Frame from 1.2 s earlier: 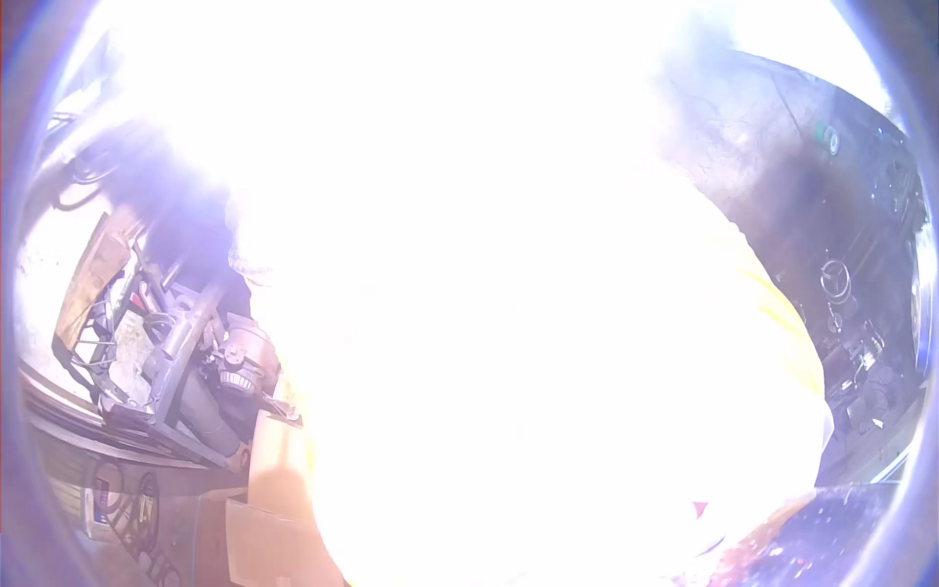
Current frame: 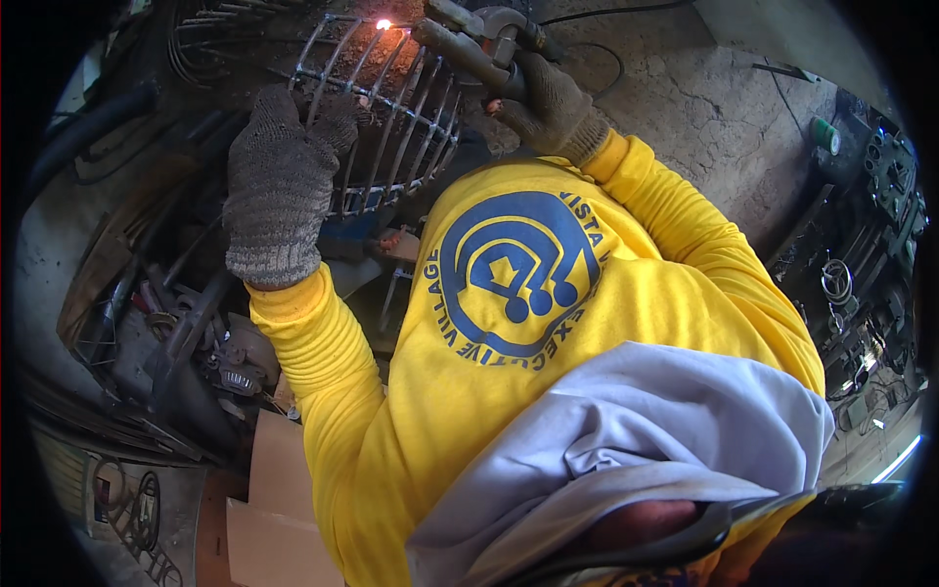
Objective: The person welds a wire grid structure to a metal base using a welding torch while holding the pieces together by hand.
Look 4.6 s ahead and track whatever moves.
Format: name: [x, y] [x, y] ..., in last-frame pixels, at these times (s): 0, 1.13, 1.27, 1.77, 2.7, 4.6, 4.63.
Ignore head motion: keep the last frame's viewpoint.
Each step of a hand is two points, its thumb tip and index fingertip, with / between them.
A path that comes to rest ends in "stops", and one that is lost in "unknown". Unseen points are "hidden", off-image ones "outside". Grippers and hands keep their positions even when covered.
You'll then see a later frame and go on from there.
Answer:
left hand: [349, 107]/[301, 107] [347, 114]/[310, 76] [350, 108]/[299, 84] [357, 111]/[296, 100] [355, 120]/[306, 74] [323, 120]/[292, 96] [330, 114]/[297, 93]
right hand: [490, 114]/[500, 57] [495, 109]/[497, 53] [491, 114]/[496, 59] [481, 113]/[486, 59] [493, 106]/[498, 52] [488, 102]/[491, 37] [487, 104]/[492, 38]

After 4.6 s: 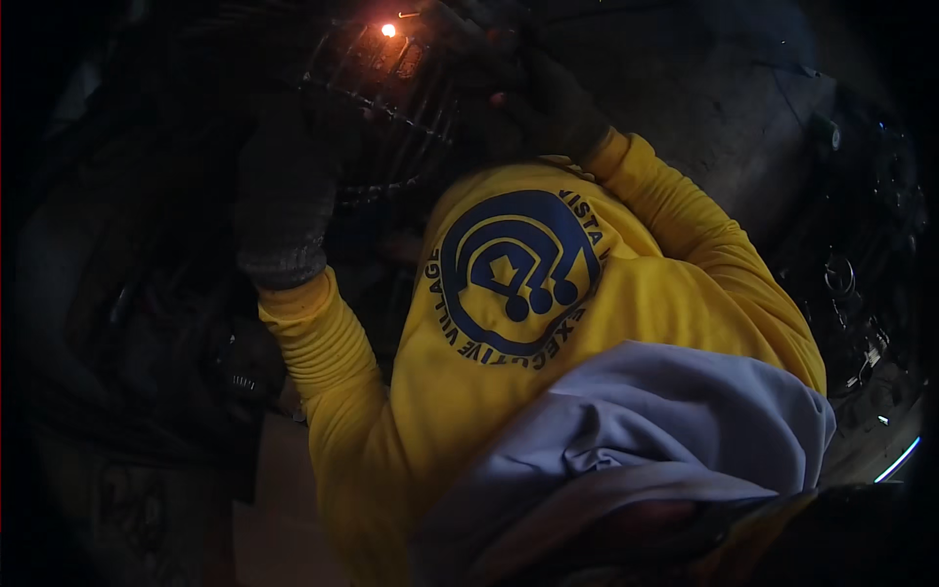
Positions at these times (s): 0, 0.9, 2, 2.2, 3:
curved wire grid cage: [376, 107] [400, 99] [395, 104] stops
left hand: [344, 110]/[310, 89] [394, 113]/[331, 102] [384, 126]/[325, 112] [389, 131]/[329, 121] [386, 132]/[334, 118]
right hand: [497, 101]/[501, 37] [505, 108]/[512, 50] [509, 114]/[517, 56] [508, 116]/[519, 63] [503, 118]/[505, 54]

